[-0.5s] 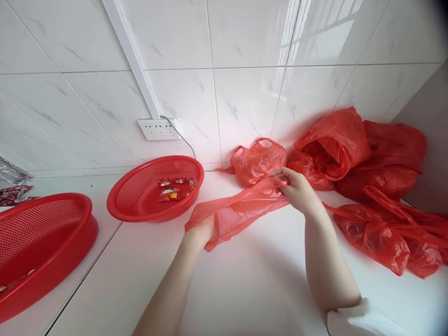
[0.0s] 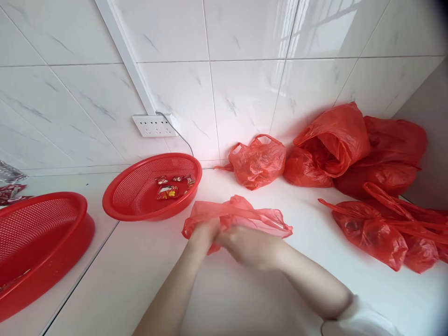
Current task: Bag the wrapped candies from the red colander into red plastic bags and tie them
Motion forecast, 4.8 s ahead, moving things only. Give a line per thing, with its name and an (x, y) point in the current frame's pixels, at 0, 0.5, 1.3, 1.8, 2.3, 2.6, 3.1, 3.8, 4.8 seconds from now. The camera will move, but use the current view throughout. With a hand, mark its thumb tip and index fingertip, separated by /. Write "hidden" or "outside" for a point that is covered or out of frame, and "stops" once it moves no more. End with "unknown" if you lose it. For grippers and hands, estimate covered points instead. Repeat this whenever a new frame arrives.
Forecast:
round red plastic colander: (152, 187) (152, 187) (152, 187) (151, 192) (158, 176) (188, 174) (198, 175) (179, 173) (200, 177)
red plastic bag: (237, 218) (227, 227) (227, 239) (220, 251) stops
bunch of gold and red wrapped candies: (167, 192) (167, 192) (167, 192) (165, 196) (168, 198) (188, 202) (196, 206) (183, 202) (203, 209)
red wrapped candy: hidden hidden hidden hidden hidden hidden hidden (212, 200) (228, 228)

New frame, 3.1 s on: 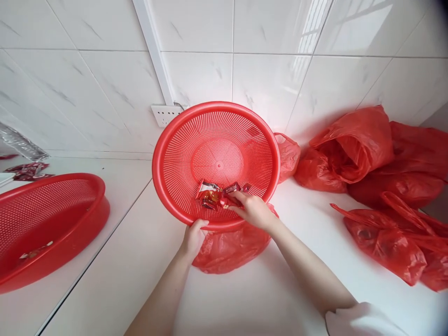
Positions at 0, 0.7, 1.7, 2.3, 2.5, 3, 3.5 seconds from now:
round red plastic colander: (216, 166) (197, 162) (217, 168) (215, 168) (213, 169) (229, 170) (206, 165)
bunch of gold and red wrapped candies: (209, 196) (197, 191) (216, 200) (214, 200) (212, 199) (224, 204) (236, 213)
red wrapped candy: hidden (223, 193) (238, 222) (219, 249) stops
dark red wrapped candy: hidden (218, 186) hidden (237, 222) (236, 227) (240, 238) (240, 238)
left hand: (209, 219)/(210, 214) (199, 214)/(199, 207) (204, 219)/(203, 213) (204, 219)/(203, 216) (204, 219)/(203, 215) (218, 224)/(220, 216) (206, 218)/(207, 212)
right hand: (230, 206)/(228, 198) (239, 200)/(243, 210) (250, 219)/(231, 219) (247, 220)/(234, 222) (241, 225)/(236, 226) (223, 221)/(220, 197) (234, 208)/(232, 200)

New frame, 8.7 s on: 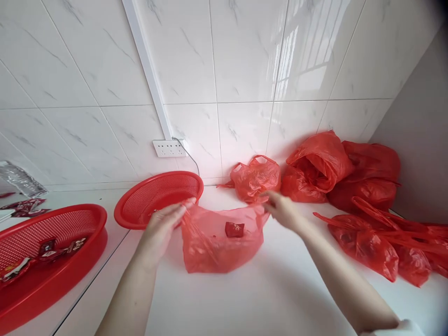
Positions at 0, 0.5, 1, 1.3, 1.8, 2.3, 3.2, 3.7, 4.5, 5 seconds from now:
red plastic bag: (223, 239) (220, 243) (214, 237) (210, 231) (218, 224) (215, 221) (226, 223) (236, 227) (333, 229) (324, 236)
left hand: (185, 208)/(192, 204) (227, 208)/(224, 220) (218, 204)/(225, 210) (211, 198)/(222, 198) (218, 218)/(216, 230) (208, 202)/(218, 208) (194, 217)/(185, 225) (200, 221)/(199, 219) (208, 217)/(205, 219) (207, 217)/(206, 220)
right hand: (265, 207)/(260, 201) (225, 204)/(211, 204) (226, 206)/(225, 202) (239, 203)/(238, 198) (227, 203)/(217, 198) (228, 200)/(226, 204) (260, 180)/(259, 193) (250, 196)/(254, 197) (291, 218)/(285, 213) (255, 179)/(253, 178)

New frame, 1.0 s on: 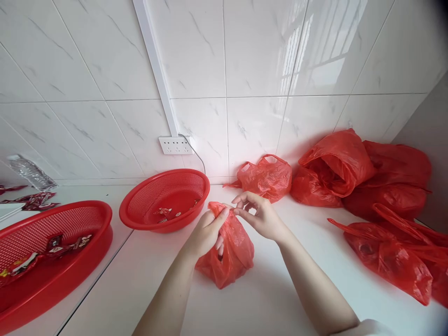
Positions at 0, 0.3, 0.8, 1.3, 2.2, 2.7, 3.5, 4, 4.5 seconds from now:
red plastic bag: (227, 250) (223, 244) (231, 235) (229, 233) (238, 231) (247, 233) (360, 243) (350, 249) (350, 249)
red plastic bag holding spare bags: (265, 179) (265, 179) (265, 179) (265, 179) (265, 179) (265, 179) (265, 179) (262, 180) (259, 217)
left hand: (227, 207)/(234, 213) (220, 200)/(231, 199) (227, 222)/(225, 235) (217, 204)/(228, 211) (200, 218)/(191, 228) (206, 222)/(205, 220) (215, 219)/(212, 221) (214, 220)/(213, 222) (240, 220)/(247, 210)
right hand: (236, 209)/(235, 204) (252, 207)/(250, 202) (237, 205)/(226, 200) (238, 203)/(235, 207) (274, 181)/(271, 195) (260, 198)/(265, 199) (306, 224)/(299, 217) (265, 179)/(262, 177) (256, 218)/(252, 213)

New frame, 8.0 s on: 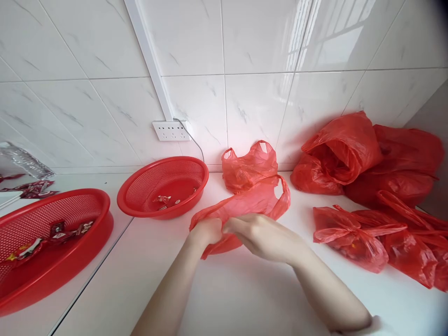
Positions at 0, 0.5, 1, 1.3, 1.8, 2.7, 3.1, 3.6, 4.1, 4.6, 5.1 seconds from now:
round red plastic colander: (163, 187) (163, 187) (163, 187) (163, 187) (164, 184) (224, 171) (220, 174) (215, 173) (189, 170) (200, 170) (189, 172)
red plastic bag: (242, 211) (229, 233) (227, 240) (223, 240) (220, 249) (220, 244) stops
small red and white wrapped candies: hidden hidden hidden hidden hidden hidden (228, 205) (225, 205) (229, 232) stops
red and silver wrapped candy: hidden hidden hidden hidden (159, 206) (214, 201) (212, 206) (208, 203) (195, 202) (200, 202) (196, 203)
left hand: (222, 225)/(215, 227) (212, 246)/(219, 243) (208, 254)/(221, 224) (193, 213)/(200, 209) (183, 214)/(181, 210) (216, 230)/(218, 215) (215, 228)/(216, 213) (211, 225)/(212, 214) (201, 220)/(204, 212) (206, 222)/(209, 214) (200, 220)/(203, 218)
right hand: (242, 230)/(235, 239) (243, 226)/(240, 224) (246, 250)/(234, 215) (241, 240)/(230, 217) (228, 232)/(217, 219) (223, 223)/(215, 208) (221, 211)/(220, 203) (225, 206)/(221, 206) (228, 205)/(230, 213) (228, 213)/(224, 211) (250, 296)/(236, 302)

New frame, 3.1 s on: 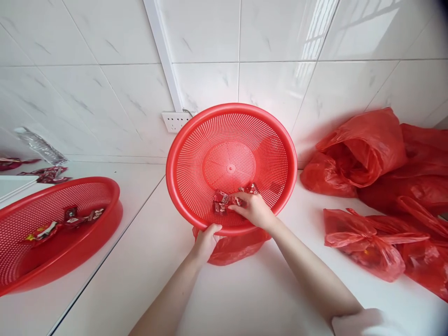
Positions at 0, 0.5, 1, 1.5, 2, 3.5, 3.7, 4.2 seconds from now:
round red plastic colander: (231, 169) (226, 167) (199, 163) (211, 163) (200, 165) (204, 162) (189, 160) (189, 160)
small red and white wrapped candies: (237, 201) (235, 201) (238, 229) (238, 229) (238, 229) (238, 229) (238, 229) hidden
red and silver wrapped candy: (221, 201) (216, 198) (203, 196) (208, 196) (204, 197) (234, 198) (240, 199) (224, 247)
left hand: (223, 224)/(224, 208) (219, 220)/(220, 209) (209, 214)/(211, 206) (213, 217)/(216, 209) (207, 214)/(210, 213) (207, 214)/(208, 209) (201, 211)/(203, 209) (201, 211)/(204, 208)
right hand: (229, 207)/(228, 198) (235, 202)/(230, 201) (237, 201)/(238, 209) (237, 209)/(233, 207) (256, 293)/(242, 297) (234, 205)/(226, 195) (240, 206)/(231, 200) (229, 222)/(231, 220)

